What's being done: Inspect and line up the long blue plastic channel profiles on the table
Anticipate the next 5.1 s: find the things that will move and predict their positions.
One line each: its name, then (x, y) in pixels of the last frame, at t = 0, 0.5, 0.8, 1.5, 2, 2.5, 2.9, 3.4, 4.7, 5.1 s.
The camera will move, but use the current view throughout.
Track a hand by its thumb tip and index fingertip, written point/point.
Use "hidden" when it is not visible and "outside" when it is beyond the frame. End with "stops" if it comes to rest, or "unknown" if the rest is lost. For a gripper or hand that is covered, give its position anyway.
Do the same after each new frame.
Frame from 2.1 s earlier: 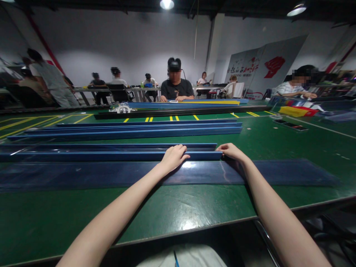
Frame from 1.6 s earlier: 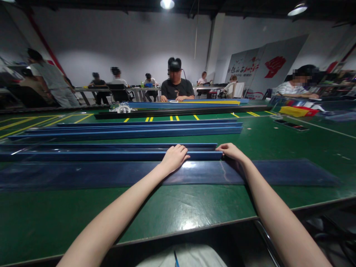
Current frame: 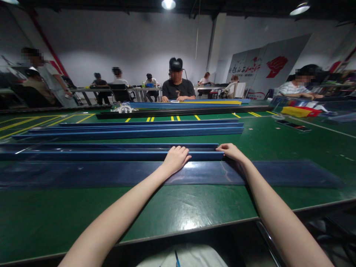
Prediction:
long blue plastic channel profile: (83, 153) (84, 152) (83, 153) (83, 152) (83, 153) (78, 152) (76, 153) (77, 153) (94, 152) (94, 152)
left hand: (190, 157)/(187, 155) (190, 157)/(186, 155) (190, 157)/(186, 155) (190, 157)/(186, 155) (190, 157)/(186, 155) (188, 158)/(185, 154) (175, 158)/(174, 153) (173, 158)/(171, 154) (179, 158)/(176, 153) (180, 159)/(175, 152)
right hand: (216, 150)/(217, 153) (216, 150)/(217, 153) (215, 150)/(217, 153) (217, 151)/(217, 153) (222, 144)/(222, 150) (203, 143)/(206, 149) (186, 151)/(192, 152) (187, 157)/(190, 156) (204, 154)/(208, 156) (204, 154)/(208, 156)

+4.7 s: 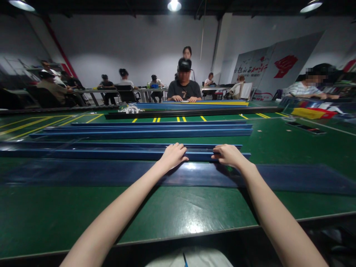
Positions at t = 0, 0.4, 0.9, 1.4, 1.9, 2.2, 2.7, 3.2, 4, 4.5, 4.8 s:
long blue plastic channel profile: (106, 151) (106, 152) (106, 152) (106, 152) (106, 152) (106, 152) (106, 153) (106, 153) (106, 153) (106, 152) (113, 153)
right hand: (213, 156)/(217, 158) (212, 156)/(217, 158) (211, 156)/(214, 156) (207, 158)/(207, 154) (207, 158)/(206, 155) (207, 158)/(205, 155) (206, 158)/(204, 152) (207, 158)/(205, 153) (203, 156)/(204, 154) (205, 154)/(206, 155) (215, 154)/(216, 156)

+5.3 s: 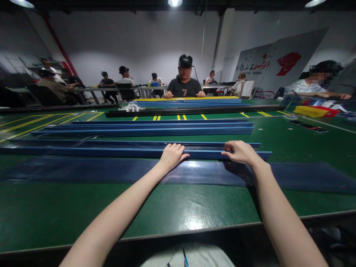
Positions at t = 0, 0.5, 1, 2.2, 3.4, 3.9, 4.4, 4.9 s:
long blue plastic channel profile: (122, 149) (123, 150) (124, 150) (135, 150) stops
right hand: (223, 152)/(226, 153) (199, 154)/(203, 153) (200, 153)/(203, 153) (217, 152)/(218, 153) (210, 152)/(213, 152) (209, 153)/(211, 152) (206, 156)/(207, 152) (206, 156)/(206, 152)

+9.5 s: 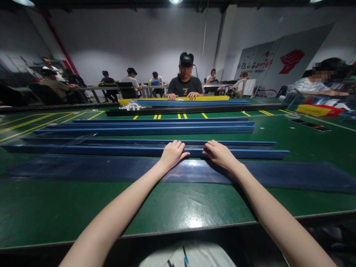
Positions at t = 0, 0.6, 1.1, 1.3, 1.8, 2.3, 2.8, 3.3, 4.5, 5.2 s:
long blue plastic channel profile: (138, 148) (138, 148) (138, 148) (146, 149) (151, 149) (151, 148) (151, 149) (158, 148) stops
right hand: (204, 152)/(204, 152) (204, 151)/(205, 152) (208, 150)/(209, 152) (215, 150)/(216, 153) (220, 151)/(222, 152) (203, 154)/(207, 153) (205, 153)/(210, 154) (213, 152)/(217, 154) (206, 155)/(205, 151) (207, 154)/(204, 150)

